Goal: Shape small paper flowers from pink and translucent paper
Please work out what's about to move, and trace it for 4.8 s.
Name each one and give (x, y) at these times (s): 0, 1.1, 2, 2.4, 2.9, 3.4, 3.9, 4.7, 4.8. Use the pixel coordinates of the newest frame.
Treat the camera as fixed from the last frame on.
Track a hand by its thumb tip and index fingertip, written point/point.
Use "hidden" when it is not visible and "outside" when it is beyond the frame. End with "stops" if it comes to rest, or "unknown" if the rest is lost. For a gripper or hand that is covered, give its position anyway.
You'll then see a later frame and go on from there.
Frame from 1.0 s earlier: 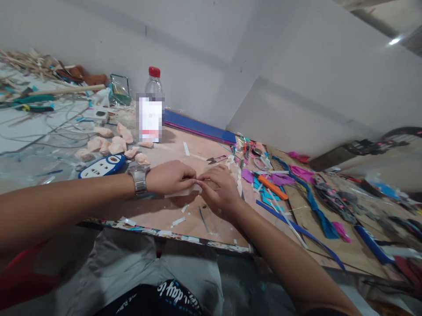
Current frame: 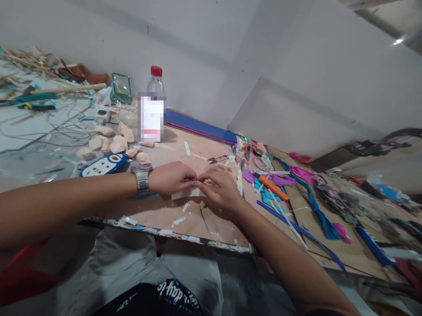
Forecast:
pale translucent paper flower piece: (188, 192) (188, 189) (188, 189) (191, 188) (197, 188) stops

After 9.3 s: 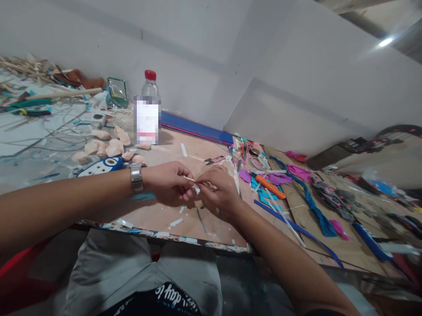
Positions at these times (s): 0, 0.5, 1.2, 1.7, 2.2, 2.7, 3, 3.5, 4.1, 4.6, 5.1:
left hand: (202, 188)/(194, 193) (200, 183)/(191, 189) (193, 180)/(188, 183) (195, 179)/(189, 183) (197, 180)/(186, 186) (199, 181)/(192, 189) (196, 181)/(194, 188) (196, 179)/(192, 182) (201, 177)/(194, 190) (196, 179)/(190, 184) (203, 179)/(195, 188)

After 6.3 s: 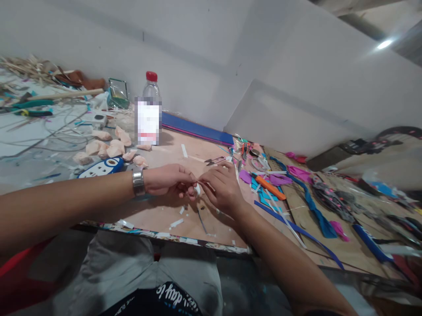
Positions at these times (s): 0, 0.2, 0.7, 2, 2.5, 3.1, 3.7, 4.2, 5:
left hand: (202, 183)/(195, 190) (199, 183)/(193, 189) (194, 182)/(191, 183) (199, 178)/(199, 180) (196, 177)/(197, 181) (198, 178)/(200, 181) stops

